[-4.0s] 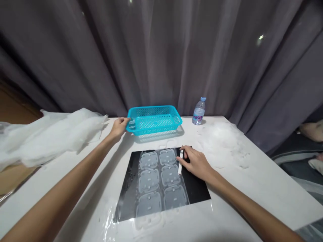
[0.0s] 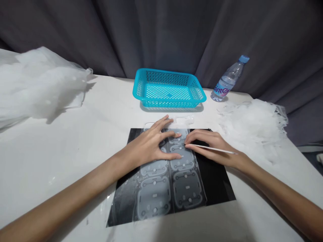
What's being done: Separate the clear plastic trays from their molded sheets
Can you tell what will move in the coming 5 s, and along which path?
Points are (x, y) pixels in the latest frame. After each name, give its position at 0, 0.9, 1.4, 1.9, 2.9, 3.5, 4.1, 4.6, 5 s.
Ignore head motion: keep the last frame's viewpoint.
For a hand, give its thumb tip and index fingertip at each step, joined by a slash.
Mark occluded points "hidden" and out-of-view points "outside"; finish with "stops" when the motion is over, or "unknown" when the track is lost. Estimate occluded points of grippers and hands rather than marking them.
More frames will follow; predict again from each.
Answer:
white flat craft knife: (211, 149) (211, 146) (207, 150) (213, 147) (212, 145) (210, 146) (210, 149) (219, 143) (190, 155)
right hand: (189, 147)/(187, 147) (194, 147)/(191, 148) (190, 148)/(186, 149) (194, 146)/(192, 147) (195, 146)/(192, 147) (193, 146)/(191, 148) (194, 148)/(191, 149) (198, 145)/(196, 145) (182, 146)/(177, 138)

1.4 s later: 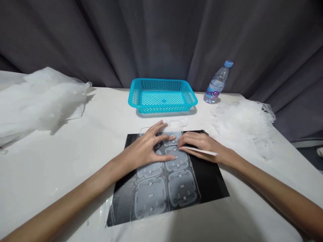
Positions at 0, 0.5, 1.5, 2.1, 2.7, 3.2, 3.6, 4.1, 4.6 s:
white flat craft knife: (199, 151) (204, 147) (203, 146) (201, 147) (202, 150) (208, 143) (184, 157) (186, 154) (185, 157)
right hand: (182, 150)/(180, 151) (186, 148)/(184, 149) (187, 148)/(185, 149) (185, 148)/(184, 150) (186, 150)/(184, 151) (189, 147)/(188, 147) (176, 148)/(171, 142) (174, 146)/(172, 138) (175, 143)/(171, 141)

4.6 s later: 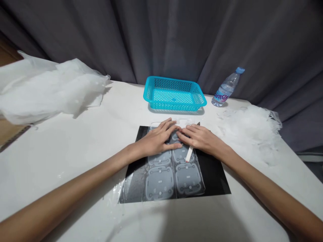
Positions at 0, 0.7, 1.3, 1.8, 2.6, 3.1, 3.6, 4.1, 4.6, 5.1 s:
clear molded sheet of trays: (173, 163) (173, 163) (173, 163) (173, 163) (173, 163) (173, 163) (175, 162) (176, 160) (179, 156) (178, 157)
left hand: (182, 147)/(180, 128) (183, 148)/(181, 126) (183, 146)/(176, 129) (181, 147)/(176, 127) (180, 131)/(176, 130) (181, 133)/(173, 135) (182, 136)/(179, 137) (179, 132)/(180, 133) (179, 130)/(182, 131) (181, 132)/(182, 133)
right hand: (183, 138)/(178, 135) (181, 136)/(180, 138) (182, 138)/(179, 138) (181, 137)/(180, 137) (187, 139)/(180, 136) (190, 142)/(180, 139) (182, 138)/(182, 136) (181, 137)/(182, 137) (181, 136)/(179, 137) (181, 136)/(182, 142)

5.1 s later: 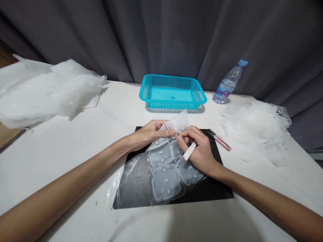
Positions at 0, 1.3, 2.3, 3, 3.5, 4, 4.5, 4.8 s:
white flat craft knife: (190, 151) (184, 153) (188, 156) (199, 150) (197, 150) (196, 145) (199, 146) (200, 148)
single clear plastic tray: (177, 124) (180, 128) (179, 127) (176, 128) (175, 127) (173, 127) (173, 128) (174, 131)
left hand: (178, 133)/(180, 134) (180, 135)/(179, 135) (178, 134)/(178, 134) (180, 132)/(176, 137) (182, 138)/(173, 139) (178, 135)/(171, 135) (180, 137)/(173, 138) (185, 141)/(176, 140)
right hand: (179, 137)/(180, 144) (181, 139)/(179, 137) (182, 140)/(177, 132) (182, 141)/(185, 140) (184, 138)/(188, 140) (182, 139)/(184, 138) (182, 137)/(184, 140) (184, 138)/(186, 141)

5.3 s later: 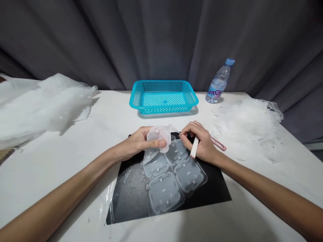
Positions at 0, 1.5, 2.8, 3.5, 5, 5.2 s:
white flat craft knife: (195, 147) (180, 163) (190, 133) (194, 131) (186, 139) (180, 139)
single clear plastic tray: (160, 138) (159, 140) (181, 135) (165, 141) (167, 151) (167, 150)
left hand: (168, 143)/(164, 147) (169, 150)/(167, 132) (169, 130)/(163, 137) (173, 136)/(173, 136) (174, 145)/(173, 148) (174, 156)/(181, 158)
right hand: (183, 136)/(184, 140) (170, 157)/(164, 142) (179, 127)/(179, 126) (178, 125)/(177, 127) (176, 143)/(177, 144) (177, 138)/(179, 138)

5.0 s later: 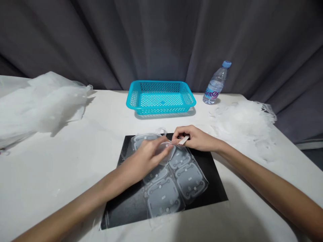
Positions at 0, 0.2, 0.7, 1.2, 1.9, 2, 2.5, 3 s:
white flat craft knife: (184, 141) (178, 141) (190, 149) (186, 145) (190, 139) stops
single clear plastic tray: (165, 153) (165, 151) (164, 148) (161, 144) (166, 146) (166, 148) (165, 155) (165, 159)
pink utility knife: (209, 147) (209, 147) (209, 147) (209, 147) (209, 147) (209, 147) (209, 147) (214, 138)
left hand: (172, 147)/(171, 149) (172, 158)/(179, 159) (170, 147)/(171, 148) (166, 138)/(158, 136) (174, 149)/(161, 141) (176, 153)/(170, 143) (178, 156)/(178, 154) (175, 158)/(178, 158)
right hand: (174, 145)/(175, 146) (175, 140)/(177, 140) (179, 139)/(179, 139) (178, 143)/(182, 138) (178, 156)/(178, 155) (180, 155)/(180, 157) (181, 158)/(178, 158) (211, 138)/(212, 139)

